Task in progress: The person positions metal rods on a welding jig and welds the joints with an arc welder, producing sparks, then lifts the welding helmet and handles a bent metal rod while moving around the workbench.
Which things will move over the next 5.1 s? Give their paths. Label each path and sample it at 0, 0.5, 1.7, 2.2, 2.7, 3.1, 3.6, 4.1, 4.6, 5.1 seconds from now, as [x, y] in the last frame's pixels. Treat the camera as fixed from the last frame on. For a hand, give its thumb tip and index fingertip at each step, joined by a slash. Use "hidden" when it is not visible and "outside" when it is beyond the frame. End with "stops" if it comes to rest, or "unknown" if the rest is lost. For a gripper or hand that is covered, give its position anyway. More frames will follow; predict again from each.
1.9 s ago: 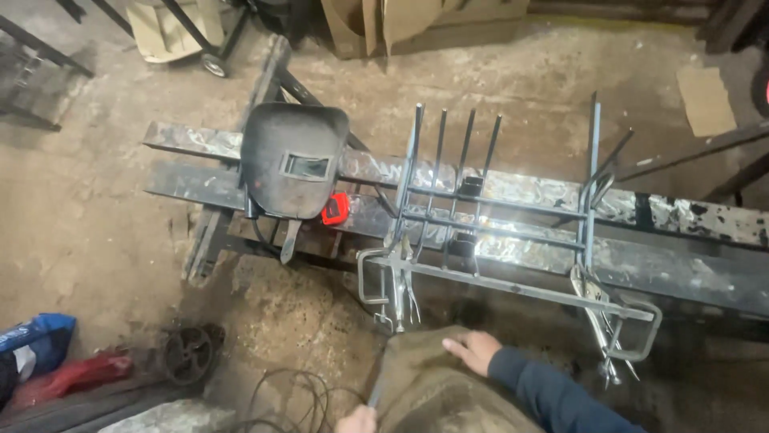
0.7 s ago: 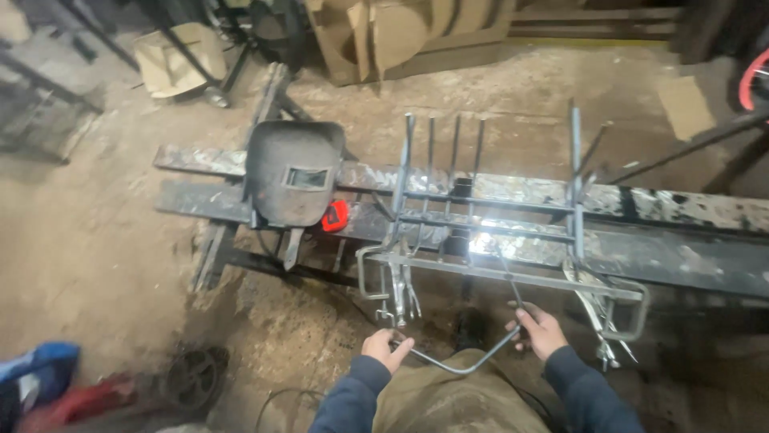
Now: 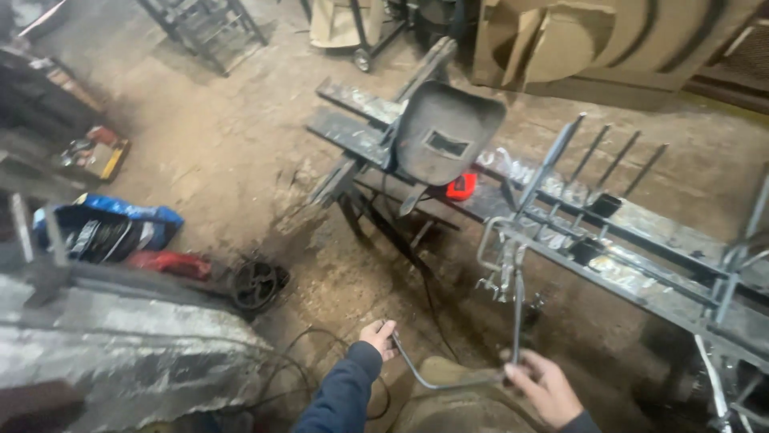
bent U-shaped steel rod: [469, 382] [418, 326] [587, 392] [633, 343] [660, 303] [669, 296] [673, 289] [695, 265] [700, 260] [696, 243]
left hand: [395, 324]/[395, 326] [397, 339]/[384, 321] [528, 377]/[525, 360] [572, 346]/[563, 333] [607, 317]/[583, 305] [587, 322]/[588, 321] [582, 308]/[588, 317] [653, 307]/[656, 304] [659, 299]/[665, 302] [691, 284]/[686, 278]
right hand: [509, 371]/[503, 362] [442, 342]/[436, 327] [640, 374]/[634, 362] [608, 357]/[602, 349] [716, 312]/[724, 311] [659, 227]/[664, 219] [651, 212]/[649, 207] [675, 188]/[669, 193] [700, 172]/[690, 193] [714, 157]/[697, 178]

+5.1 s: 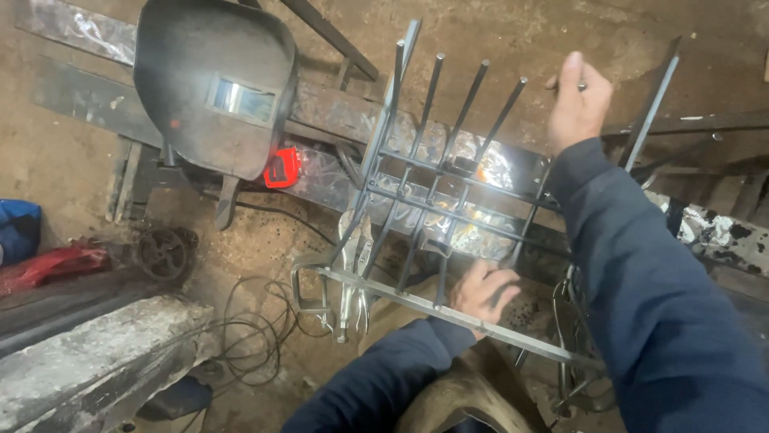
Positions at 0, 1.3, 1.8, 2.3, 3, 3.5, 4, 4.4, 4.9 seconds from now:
bent U-shaped steel rod: [529, 220] [525, 221] [523, 215] [520, 216] [520, 211] [518, 213] [512, 214] [507, 209] [508, 202]
left hand: [512, 286]/[511, 274] [531, 271]/[521, 281] [531, 271]/[521, 282] [528, 271]/[519, 281] [526, 270]/[521, 279] [523, 268]/[517, 278] [515, 267]/[510, 278] [506, 261]/[508, 267] [501, 258]/[498, 267]
right hand: [574, 56]/[553, 89] [576, 92]/[566, 126] [574, 88]/[561, 119] [581, 89]/[566, 121] [578, 88]/[562, 121] [575, 88]/[563, 120] [576, 90]/[556, 125] [550, 194]/[578, 172] [480, 308]/[477, 293]

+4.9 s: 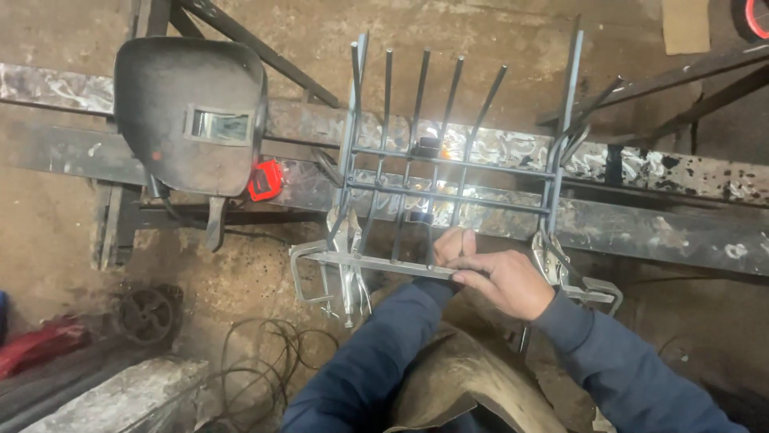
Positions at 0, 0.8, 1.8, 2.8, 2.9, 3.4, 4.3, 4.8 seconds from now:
left hand: [469, 235]/[468, 245] [476, 242]/[468, 250] [462, 233]/[460, 233] [459, 233]/[458, 236] [459, 233]/[458, 236] [424, 331]/[423, 312] [262, 262]/[254, 255] [407, 221]/[407, 206]
right hand: [457, 279]/[452, 267] [455, 294]/[454, 262] [474, 176]/[493, 153] [452, 139]/[463, 132] [452, 139]/[461, 130] [461, 135]/[483, 113] [479, 306]/[496, 289] [461, 300]/[479, 268]

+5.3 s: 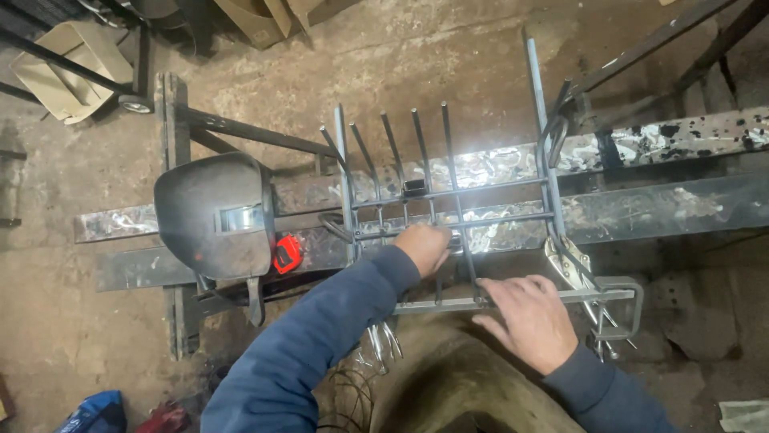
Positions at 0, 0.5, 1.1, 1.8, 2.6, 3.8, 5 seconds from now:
small dark square-tube spacer: [415, 188] [415, 188] [419, 186] hidden hidden hidden [450, 175]
left hand: [445, 250]/[438, 243] [450, 243]/[452, 238] [418, 186]/[417, 184] [445, 181]/[445, 181] [447, 179]/[448, 176] [458, 168]/[444, 160] [463, 119]/[451, 115]
right hand: [477, 318]/[483, 279] [479, 316]/[483, 276] [482, 318]/[482, 280] [478, 318]/[478, 281] [481, 303]/[482, 286] [477, 303]/[479, 280] [481, 291]/[489, 276]

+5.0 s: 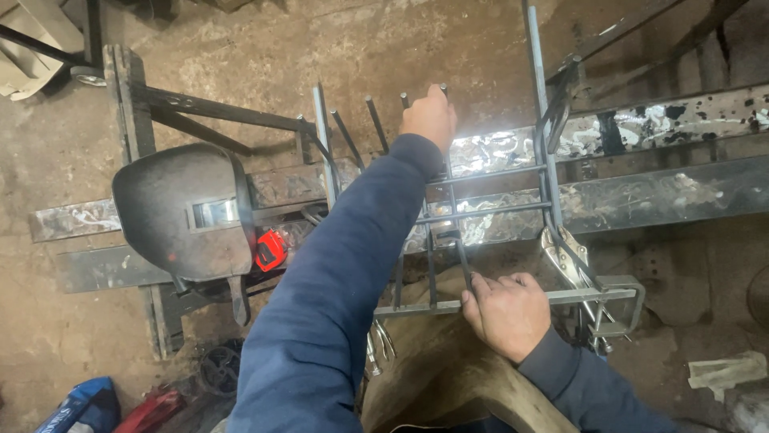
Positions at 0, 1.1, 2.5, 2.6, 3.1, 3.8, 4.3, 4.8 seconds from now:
left hand: [450, 106]/[438, 100] [449, 242]/[442, 232] [460, 310]/[475, 289] [461, 308]/[475, 289] [470, 308]/[473, 288] [443, 245]/[437, 229] [439, 252]/[441, 245] [448, 255]/[449, 243]
right hand: [466, 294]/[475, 277] [466, 290]/[480, 287] [453, 248]/[459, 226] [454, 247]/[460, 225] [455, 253]/[463, 224] [454, 304]/[464, 273] [458, 300]/[465, 271] [463, 304]/[472, 279]

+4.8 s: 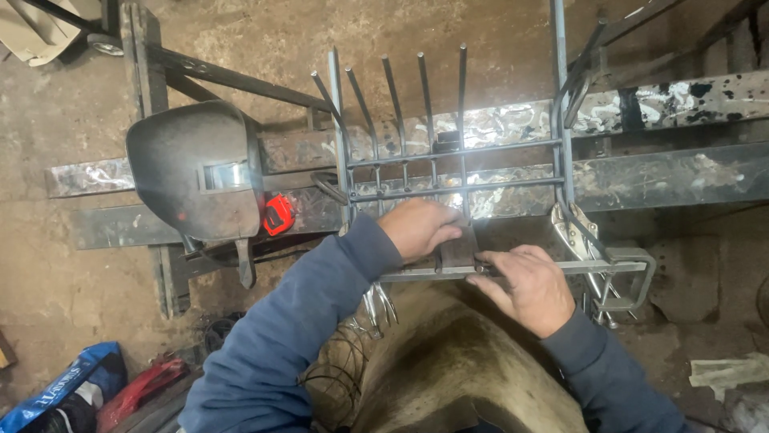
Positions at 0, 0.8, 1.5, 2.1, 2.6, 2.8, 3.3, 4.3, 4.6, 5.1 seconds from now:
small dark square-tube spacer: hidden hidden [456, 211] [460, 210] [462, 211] [463, 212] [467, 227] [466, 220] [467, 218] [454, 219]
left hand: [460, 233]/[461, 222] [461, 237]/[461, 225] [455, 226]/[453, 214] [448, 213]/[451, 205] [450, 210]/[454, 204] [448, 212]/[453, 204] [452, 233]/[456, 225] [449, 230]/[451, 226] [451, 227]/[450, 223] [409, 228]/[398, 192]

